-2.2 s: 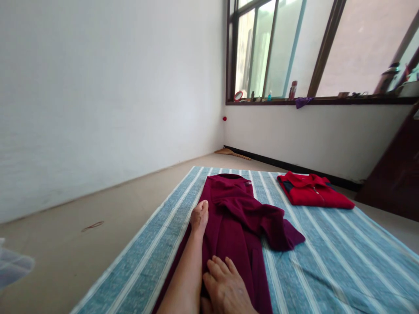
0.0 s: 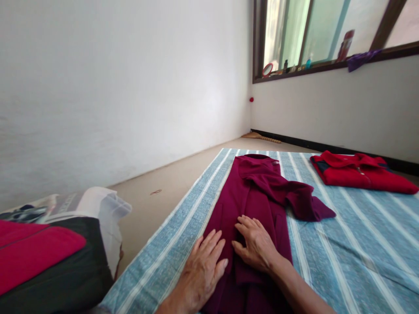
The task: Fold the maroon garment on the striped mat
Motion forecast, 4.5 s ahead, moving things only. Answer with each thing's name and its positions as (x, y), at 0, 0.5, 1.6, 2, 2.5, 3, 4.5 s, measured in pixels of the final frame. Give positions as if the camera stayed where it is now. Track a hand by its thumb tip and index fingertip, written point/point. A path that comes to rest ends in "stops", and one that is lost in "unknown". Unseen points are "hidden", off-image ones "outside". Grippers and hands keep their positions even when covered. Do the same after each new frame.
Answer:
left hand: (222, 260)/(228, 241) (222, 260)/(228, 241) (207, 276)/(210, 255) stops
right hand: (235, 243)/(233, 227) (230, 250)/(226, 237) (232, 252)/(227, 253) stops

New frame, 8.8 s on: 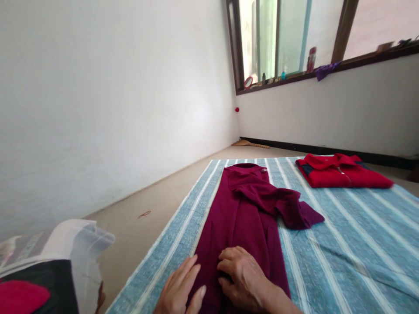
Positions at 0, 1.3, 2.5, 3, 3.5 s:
maroon jacket: (241, 227) (243, 218) (241, 224) (241, 211) (243, 202)

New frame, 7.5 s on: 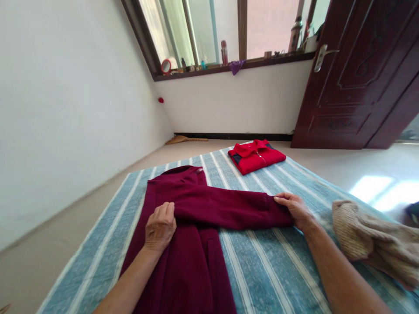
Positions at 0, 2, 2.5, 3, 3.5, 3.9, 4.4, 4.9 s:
maroon jacket: (183, 229) (185, 223) (192, 220) (186, 221) (186, 222) (186, 228) (184, 236) (182, 232)
left hand: (169, 215)/(174, 205) (171, 203)/(169, 206) unknown

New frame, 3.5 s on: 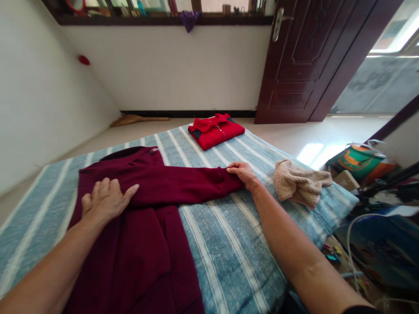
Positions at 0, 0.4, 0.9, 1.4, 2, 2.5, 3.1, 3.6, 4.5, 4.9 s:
maroon jacket: (134, 211) (136, 217) (135, 225) (134, 222) (136, 219) (134, 217) (138, 218) stops
left hand: (137, 186)/(124, 184) (140, 190)/(124, 188) (135, 186)/(125, 186) (134, 178)/(124, 178) stops
right hand: (227, 171)/(228, 170) (226, 173)/(228, 173) (226, 178)/(228, 177) (226, 177)/(229, 178) (232, 179)/(235, 182) (205, 180)/(206, 184) (180, 183)/(177, 186) (178, 183)/(177, 188) (179, 182)/(179, 187) (181, 181)/(179, 184)

